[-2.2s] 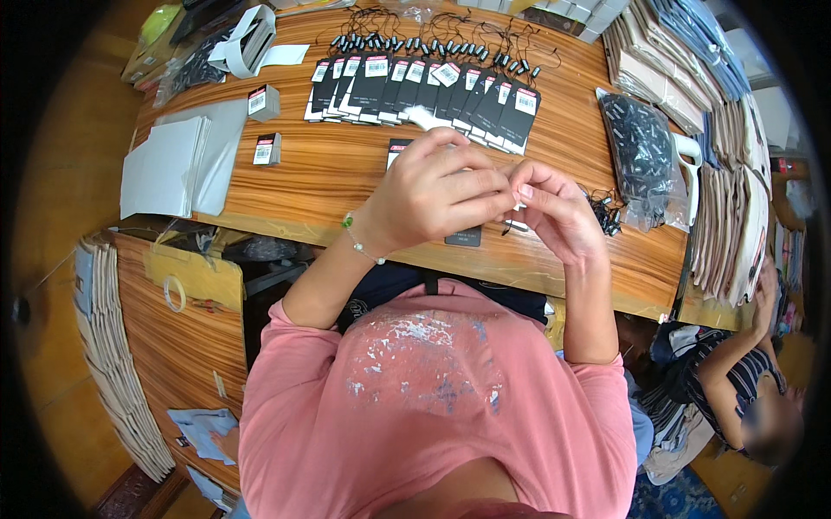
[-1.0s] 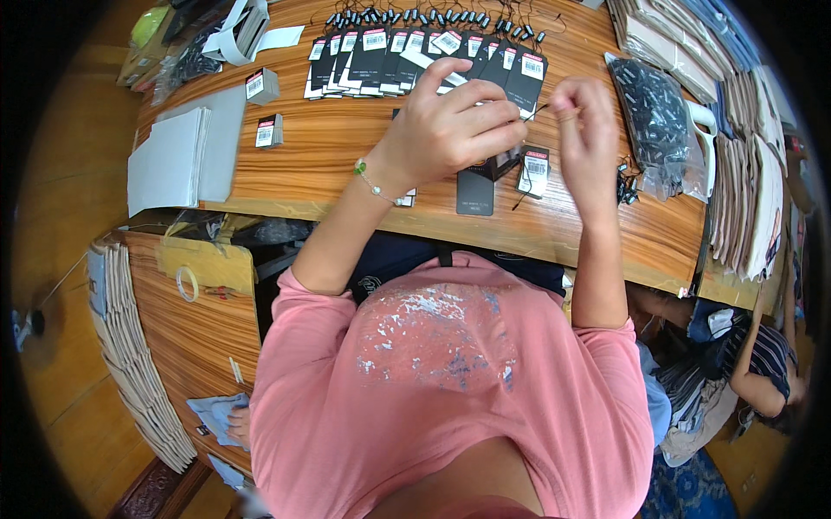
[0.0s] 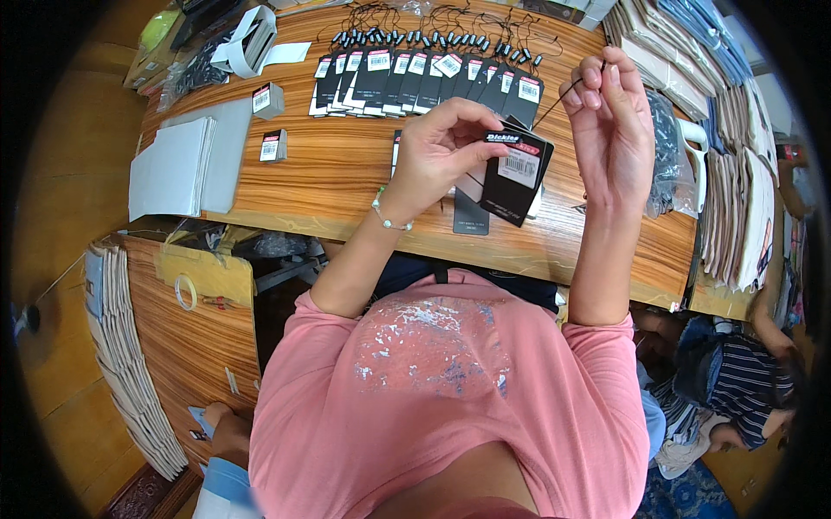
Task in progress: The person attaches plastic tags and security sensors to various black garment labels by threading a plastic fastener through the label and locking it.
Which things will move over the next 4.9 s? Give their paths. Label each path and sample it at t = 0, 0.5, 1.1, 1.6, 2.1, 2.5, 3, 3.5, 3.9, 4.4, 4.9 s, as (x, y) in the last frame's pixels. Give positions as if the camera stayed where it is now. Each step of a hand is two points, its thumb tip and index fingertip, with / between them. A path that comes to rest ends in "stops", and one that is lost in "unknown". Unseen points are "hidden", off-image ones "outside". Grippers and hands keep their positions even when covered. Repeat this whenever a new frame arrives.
black hang tag set with barcode: (514, 176) (469, 127) (478, 137) (488, 149) (490, 131) (487, 152) (504, 171) (499, 149) (494, 164) (492, 164) (467, 120)
black string seal fastener: (566, 93) (583, 82) (479, 75) (487, 85) (495, 87) (499, 96) (509, 111) (503, 106) (507, 117) (510, 120) (484, 60)
left hand: (500, 156)/(492, 124) (476, 91)/(468, 73) (476, 78)/(472, 56) (488, 87)/(478, 59) (494, 88)/(478, 67) (494, 92)/(481, 75) (509, 110)/(499, 91) (496, 97)/(485, 84) (505, 111)/(495, 94) (506, 117)/(498, 98) (483, 70)/(486, 29)
right hand: (617, 71)/(604, 47) (599, 93)/(594, 66) (565, 94)/(568, 73) (522, 107)/(537, 93) (525, 103)/(547, 93) (523, 115)/(539, 94) (520, 131)/(530, 118) (525, 121)/(520, 104) (523, 125)/(525, 115) (529, 130)/(530, 118) (482, 79)/(459, 76)

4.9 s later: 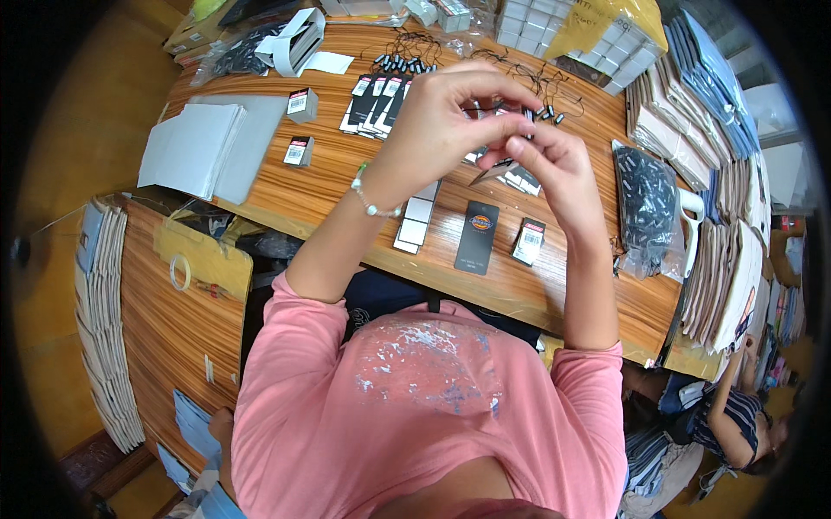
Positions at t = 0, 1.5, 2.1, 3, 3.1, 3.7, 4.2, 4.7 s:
black hang tag set with barcode: (493, 170) (429, 122) (423, 111) stops
black string seal fastener: (522, 121) (442, 76) hidden hidden hidden hidden hidden hidden
black Dickies logo tag: (476, 237) (476, 237) (476, 237) (478, 236) (478, 240) (502, 246) (542, 287) (562, 258)
small barcode label: (528, 240) (528, 240) (528, 240) (519, 247) (515, 250) (510, 226) (555, 264) (567, 221)
black string seal fastener: hidden hidden hidden hidden hidden (586, 240) (624, 225) (590, 229)
left hand: (519, 130)/(529, 94) (425, 96)/(429, 82) (480, 195)/(480, 178) (480, 229)/(478, 200) (482, 227)/(485, 204) (505, 220)/(510, 199) (550, 246)/(559, 244) (554, 207)/(570, 203)
right hand: (517, 138)/(496, 129) (482, 24)/(471, 25) (534, 123)/(534, 128) (525, 243)/(531, 235) (522, 246)/(528, 237) (591, 232)/(599, 225) (642, 220)/(638, 221) (598, 225)/(597, 227)

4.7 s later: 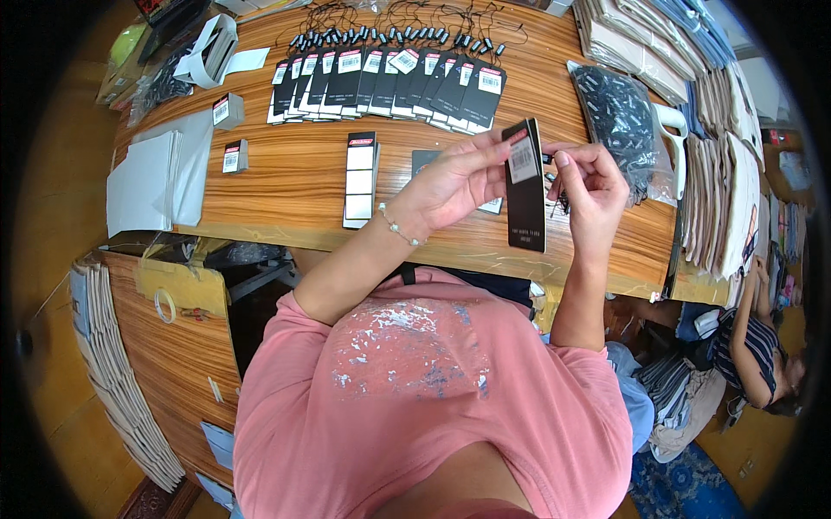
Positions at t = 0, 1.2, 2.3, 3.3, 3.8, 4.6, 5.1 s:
black Dickies logo tag: (525, 200) (462, 232) (410, 184) (445, 202) (451, 205) (445, 170) (416, 103)
small barcode label: (522, 157) (464, 213) (399, 164) (434, 184) (441, 186) (434, 142) (421, 86)
black string seal fastener: (551, 161) hidden (504, 142) (494, 135) (493, 142) (468, 137) (451, 134)
left hand: (502, 144)/(521, 135) (456, 195)/(463, 188) (383, 149)/(384, 130) (422, 171)/(425, 151) (425, 174)/(428, 157) (411, 130)/(409, 109) (407, 84)/(404, 58)
right hand: (560, 154)/(559, 157) (471, 164)/(456, 154) (493, 137)/(482, 129) (501, 147)/(490, 134) (496, 154)/(487, 142) (496, 150)/(487, 143) (458, 108)/(466, 79)

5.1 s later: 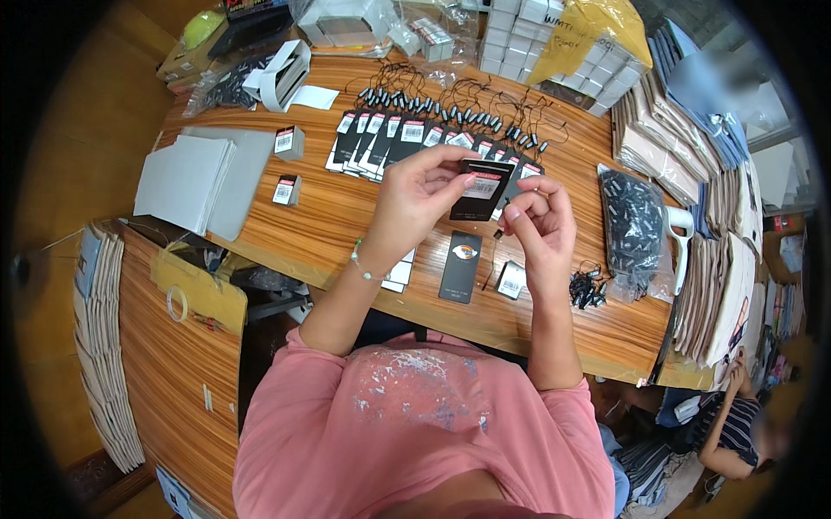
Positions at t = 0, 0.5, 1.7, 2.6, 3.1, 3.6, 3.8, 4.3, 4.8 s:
black Dickies logo tag: (478, 199) (491, 194) hidden hidden (438, 162) (458, 181) (478, 247) (461, 259) (444, 271)
black string seal fastener: (500, 231) (501, 242) hidden hidden (477, 232) (503, 211) (522, 221) (486, 259) (483, 252)
long white paneled tag: (400, 270) (400, 270) (400, 270) (400, 270) (400, 270) (400, 270) (400, 270) (404, 245) (406, 250)
left hand: (473, 179)/(475, 155) (488, 188)/(493, 167) (486, 224)/(487, 208) (469, 243)/(474, 231) (465, 225)/(479, 214) (465, 237)/(485, 233) (463, 251)/(470, 226) (404, 219)/(403, 199) (402, 225)/(396, 209)
right hand: (510, 210)/(521, 186) (507, 190)/(523, 176) (501, 216)/(509, 204) (483, 231)/(499, 215) (495, 212)/(489, 195) (524, 186)/(519, 184) (579, 187)/(571, 180) (523, 232)/(521, 206) (498, 233)/(496, 220)

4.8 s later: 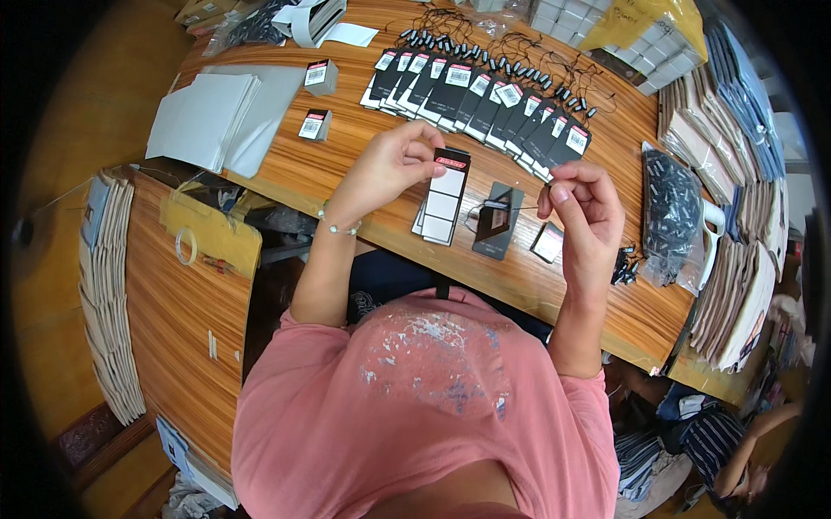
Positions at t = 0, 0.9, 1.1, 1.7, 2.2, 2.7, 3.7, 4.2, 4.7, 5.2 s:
black Dickies logo tag: (492, 221) (506, 212) (509, 216) (503, 223) (510, 210) (496, 192) (534, 190) (514, 180) (511, 215) (503, 180)
black string seal fastener: (538, 205) (527, 179) (533, 184) (539, 194) (546, 173) (529, 159) (567, 148) (567, 147) (576, 162) (539, 168)
long white paneled tag: (445, 196) (518, 175) (525, 176) (549, 179) (484, 113) (464, 104) hidden hidden (565, 245) hidden
left hand: (441, 169)/(437, 152) (508, 184)/(512, 165) (517, 192)/(522, 173) (527, 192)/(538, 176) (520, 186)/(540, 177) (507, 165)/(522, 159) (501, 155)/(509, 147) (548, 193)/(532, 149) (532, 176)/(537, 176) (507, 153)/(508, 140)
right hand: (556, 187)/(554, 173) (534, 185)/(541, 177) (542, 188)/(550, 182) (551, 185)/(564, 160) (559, 166)/(553, 152) (540, 149)/(534, 151) (650, 134)/(627, 131) (642, 126)/(616, 124) (661, 133)/(639, 128) (608, 132)/(596, 126)

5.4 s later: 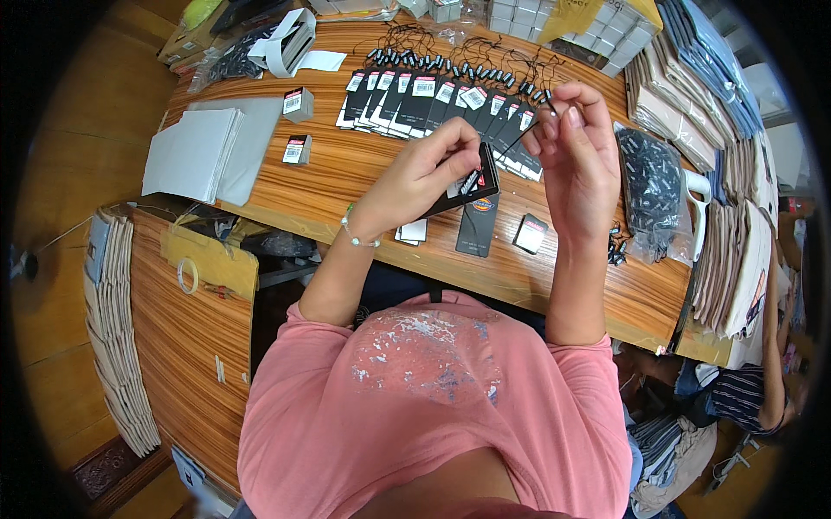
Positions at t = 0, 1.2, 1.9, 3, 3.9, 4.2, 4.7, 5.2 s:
black Dickies logo tag: (465, 187) (479, 199) (472, 196) (464, 215) (454, 222) (470, 222) (471, 239) (480, 218)
small barcode label: (465, 182) (478, 188) (472, 191) hidden hidden hidden (473, 233) (481, 215)
black string seal fastener: (509, 145) (449, 150) (460, 148) (467, 175) (474, 187) (475, 183) stops
left hand: (479, 169)/(475, 157) (457, 165)/(451, 137) (465, 162)/(450, 124) (469, 185)/(471, 162) (479, 207)/(477, 177) (478, 200)/(478, 170) (475, 198)/(481, 173) (484, 195)/(487, 173)
right hand: (570, 111)/(561, 92) (536, 144)/(530, 135) (490, 166)/(503, 147) (492, 185)/(505, 162) (491, 201)/(494, 194) (497, 200)/(493, 187) (497, 199)/(498, 193) (502, 194)/(502, 189)

